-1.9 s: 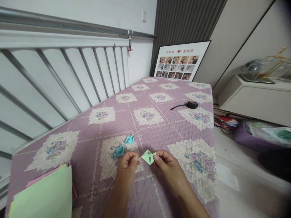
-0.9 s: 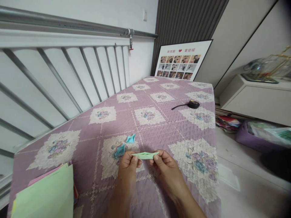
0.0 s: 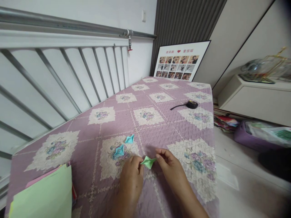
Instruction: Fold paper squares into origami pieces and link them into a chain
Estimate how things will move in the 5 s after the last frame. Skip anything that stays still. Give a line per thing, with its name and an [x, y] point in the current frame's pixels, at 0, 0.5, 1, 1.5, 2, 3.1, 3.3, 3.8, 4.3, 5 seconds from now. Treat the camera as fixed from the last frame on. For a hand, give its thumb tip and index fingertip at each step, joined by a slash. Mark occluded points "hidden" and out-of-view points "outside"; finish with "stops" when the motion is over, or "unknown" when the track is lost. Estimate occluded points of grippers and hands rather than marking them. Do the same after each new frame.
small green origami piece: [148, 162] [148, 161] [146, 158] [151, 148] [142, 132] [137, 130] [138, 129] [136, 129] stops
right hand: [156, 154]/[155, 151] [155, 158]/[154, 161] [150, 164]/[147, 166] [155, 153]/[153, 152] [145, 135]/[143, 136] [140, 132]/[138, 132] [140, 132]/[137, 132] [143, 130]/[141, 129] [139, 131]/[137, 132] [138, 126]/[135, 125]

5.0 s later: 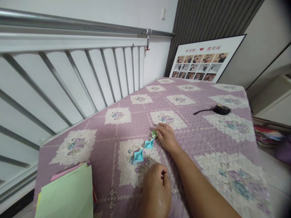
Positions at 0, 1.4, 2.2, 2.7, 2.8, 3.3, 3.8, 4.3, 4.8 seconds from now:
right hand: [158, 131]/[154, 129] [160, 134]/[158, 134] [159, 133]/[158, 134] [160, 133]/[156, 133] [159, 134]/[156, 134] [166, 130]/[160, 126] [165, 131]/[163, 130] [169, 130]/[166, 128] [170, 129]/[168, 129]

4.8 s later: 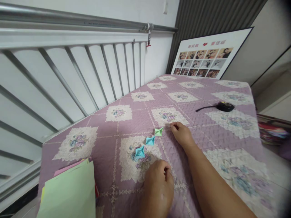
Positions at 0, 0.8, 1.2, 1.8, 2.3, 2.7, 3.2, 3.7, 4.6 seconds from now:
light green paper square: [70, 190] [70, 190] [70, 190] [74, 187] [75, 184] outside outside outside outside
left hand: [166, 171]/[170, 171] [167, 177]/[171, 176] outside outside/[74, 207] outside/[72, 208] outside outside outside outside
right hand: [171, 126]/[170, 126] [184, 201]/[176, 182] outside outside outside outside outside outside outside

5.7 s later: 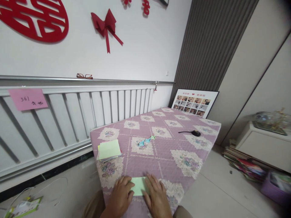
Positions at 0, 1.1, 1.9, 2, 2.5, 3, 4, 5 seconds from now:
left hand: [131, 192]/[136, 187] [131, 191]/[135, 186] [131, 192]/[135, 192] [132, 193]/[136, 195] [122, 198]/[129, 183] [126, 199]/[130, 197] [128, 190]/[126, 194] [128, 192]/[135, 183]
right hand: [146, 192]/[143, 179] [143, 195]/[141, 188] [140, 194]/[137, 192] [141, 194]/[138, 196] [143, 197]/[138, 198] [144, 201]/[137, 198] [140, 188]/[141, 194] [142, 191]/[139, 187]

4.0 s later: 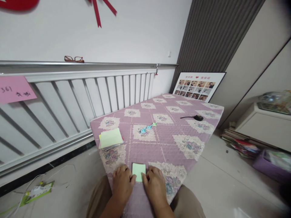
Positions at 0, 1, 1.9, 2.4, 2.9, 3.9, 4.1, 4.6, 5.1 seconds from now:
left hand: [133, 175]/[131, 179] [133, 177]/[139, 168] [132, 179]/[132, 164] [132, 182]/[136, 174] [127, 185]/[132, 182] [126, 173]/[124, 177] [126, 173]/[127, 173] [131, 180]/[134, 180] [133, 178]/[133, 180]
right hand: [145, 173]/[146, 178] [147, 175]/[144, 172] [145, 176]/[145, 171] [146, 183]/[143, 184] [140, 187]/[140, 187] [143, 179]/[144, 182] stops

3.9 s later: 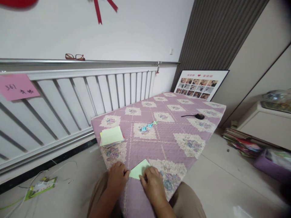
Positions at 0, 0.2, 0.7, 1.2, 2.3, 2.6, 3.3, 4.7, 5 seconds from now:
light green paper square: [140, 170] [139, 170] [141, 169] [141, 169] [147, 165] [145, 167] [141, 172] stops
left hand: [127, 170]/[125, 173] [127, 170]/[128, 170] [132, 176]/[134, 176] [134, 175]/[133, 177] [130, 159]/[133, 161] [129, 177]/[131, 164] [134, 177]/[137, 180] [131, 169]/[129, 171] [131, 169]/[132, 170]
right hand: [143, 176]/[144, 178] [143, 176]/[144, 178] [144, 176]/[144, 178] [144, 176]/[144, 179] [151, 171]/[152, 175] unknown

